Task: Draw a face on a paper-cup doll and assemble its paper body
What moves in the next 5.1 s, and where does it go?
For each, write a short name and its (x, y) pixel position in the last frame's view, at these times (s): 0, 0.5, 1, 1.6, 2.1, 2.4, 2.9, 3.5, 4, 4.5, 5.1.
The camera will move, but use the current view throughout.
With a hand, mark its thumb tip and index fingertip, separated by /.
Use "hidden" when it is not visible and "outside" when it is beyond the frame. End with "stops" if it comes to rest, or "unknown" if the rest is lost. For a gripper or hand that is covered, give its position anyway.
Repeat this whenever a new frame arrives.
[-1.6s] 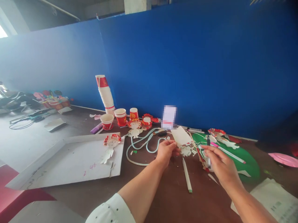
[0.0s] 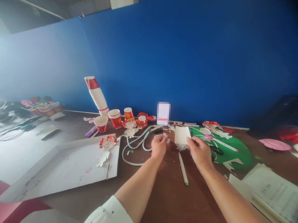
white paper square: (182, 135) (176, 138) (180, 137) (179, 137) (181, 137) (179, 136) (178, 136) (177, 136) (170, 132) (164, 136) (172, 169)
black pen: hidden hidden hidden hidden (192, 137) (190, 136) (208, 139) (202, 138) hidden hidden (202, 162)
white paper doll body cutout: (182, 146) (182, 146) (182, 146) (182, 146) (182, 146) (182, 146) (182, 146) (182, 146) (180, 145) (179, 146) (180, 160)
left hand: (167, 136)/(167, 136) (172, 136)/(170, 139) (169, 135)/(171, 139) (174, 137)/(172, 141) (175, 140)/(175, 139) (173, 139)/(173, 138) (172, 140)/(173, 138) (170, 141)/(172, 137) (165, 137)/(166, 133) (159, 141)/(160, 137) (163, 170)/(165, 165)
right hand: (187, 137)/(187, 142) (181, 140)/(181, 144) (184, 138)/(185, 142) (185, 138)/(185, 143) (187, 138)/(186, 142) (188, 137)/(185, 140) (199, 136)/(203, 132) (194, 136)/(195, 132) (186, 145)/(189, 143) (184, 145)/(186, 142) (186, 157)/(188, 154)

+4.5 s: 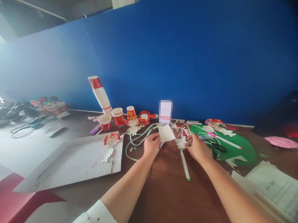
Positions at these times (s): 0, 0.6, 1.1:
white paper square: (166, 133) (175, 165) (174, 171)
black pen: hidden (204, 158) (188, 163)
white paper doll body cutout: (182, 143) (182, 156) (173, 167)
left hand: (161, 138)/(162, 135) (166, 166)/(167, 161) (163, 182)/(169, 183)
right hand: (186, 142)/(188, 140) (188, 154)/(191, 151) (179, 165)/(180, 161)

